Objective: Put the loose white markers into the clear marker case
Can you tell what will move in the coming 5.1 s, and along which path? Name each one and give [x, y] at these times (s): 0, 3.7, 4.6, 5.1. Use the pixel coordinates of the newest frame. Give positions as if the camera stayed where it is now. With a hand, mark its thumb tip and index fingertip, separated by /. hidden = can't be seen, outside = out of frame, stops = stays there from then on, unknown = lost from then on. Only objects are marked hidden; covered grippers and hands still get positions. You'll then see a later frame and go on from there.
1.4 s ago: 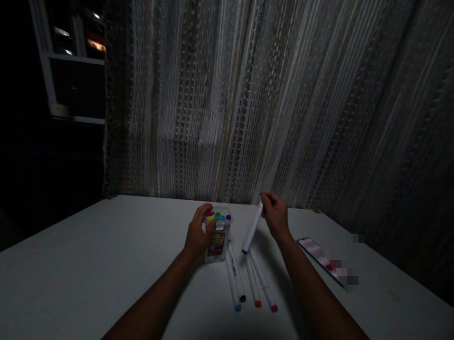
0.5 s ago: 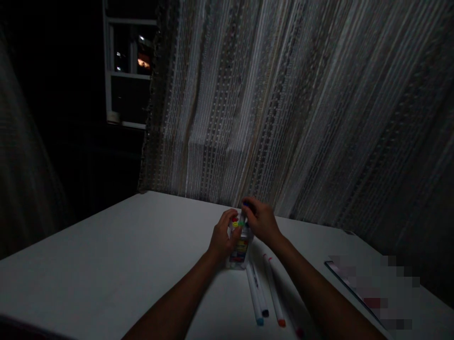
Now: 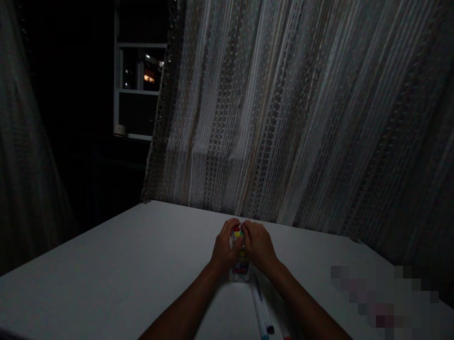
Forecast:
right hand: [244, 226]/[241, 232] [267, 254]/[259, 253] [263, 250]/[257, 249] [268, 253]/[261, 255]

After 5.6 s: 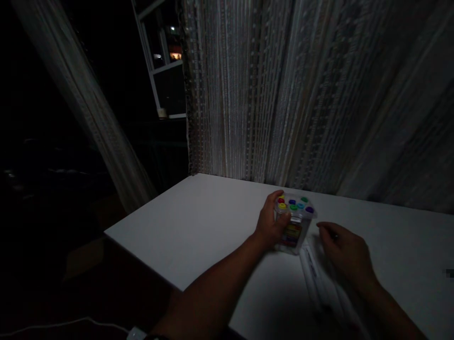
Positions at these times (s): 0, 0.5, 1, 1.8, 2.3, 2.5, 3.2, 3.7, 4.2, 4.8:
right hand: [318, 226]/[312, 224] [330, 231]/[320, 229] [328, 237]/[320, 238] [319, 247]/[316, 244] stops

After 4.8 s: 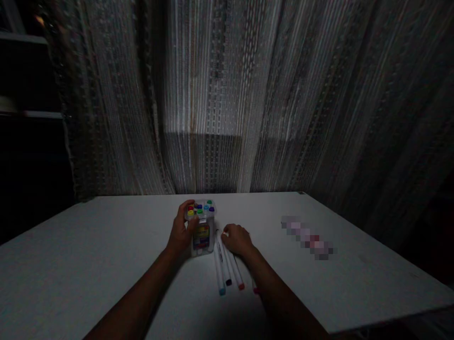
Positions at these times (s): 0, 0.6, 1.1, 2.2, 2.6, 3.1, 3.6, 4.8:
white marker with orange cap: [235, 266] [235, 266] [235, 266] [241, 214] [236, 223] [235, 219] [236, 218] [236, 212]
left hand: [197, 214]/[193, 202] [203, 217]/[194, 199] [204, 219]/[195, 201] [240, 232]/[242, 229] [231, 235]/[233, 224] [229, 228]/[233, 221] [228, 226]/[225, 226] [227, 225]/[228, 232]
right hand: [224, 233]/[224, 233] [220, 233]/[222, 231] [225, 232]/[224, 233] [237, 205]/[235, 207] [240, 206]/[240, 209] [239, 205]/[239, 211] [242, 202]/[245, 211] [227, 213]/[226, 221]

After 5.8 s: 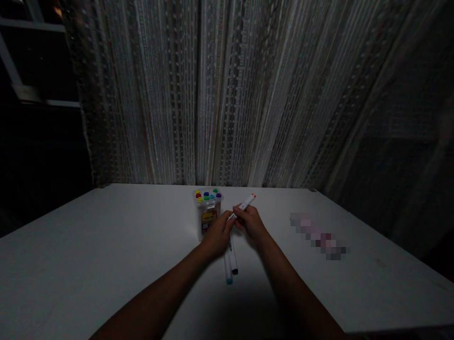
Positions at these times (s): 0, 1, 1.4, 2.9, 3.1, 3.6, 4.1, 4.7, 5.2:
left hand: [235, 217]/[239, 220] [237, 222]/[241, 214] [238, 219]/[240, 214] [246, 215]/[249, 209] [246, 223]/[250, 215] [239, 220]/[240, 210] [240, 219]/[241, 207] [246, 215]/[244, 202] [239, 219]/[240, 209]
right hand: [233, 207]/[235, 211] [239, 204]/[241, 208] [238, 206]/[240, 210] [245, 205]/[245, 209] [245, 205]/[246, 209] [241, 206]/[241, 210] [239, 207]/[239, 210] [243, 205]/[243, 207] [241, 203]/[240, 210]

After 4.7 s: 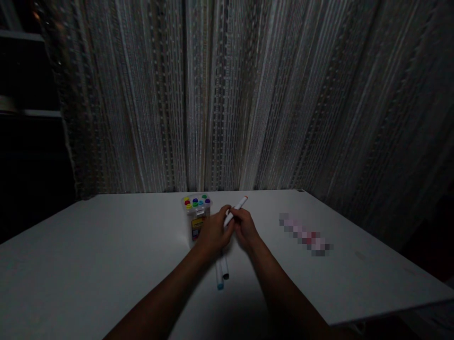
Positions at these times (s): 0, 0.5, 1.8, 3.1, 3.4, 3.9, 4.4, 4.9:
left hand: [233, 219]/[232, 206] [227, 223]/[228, 213] [227, 223]/[230, 216] stops

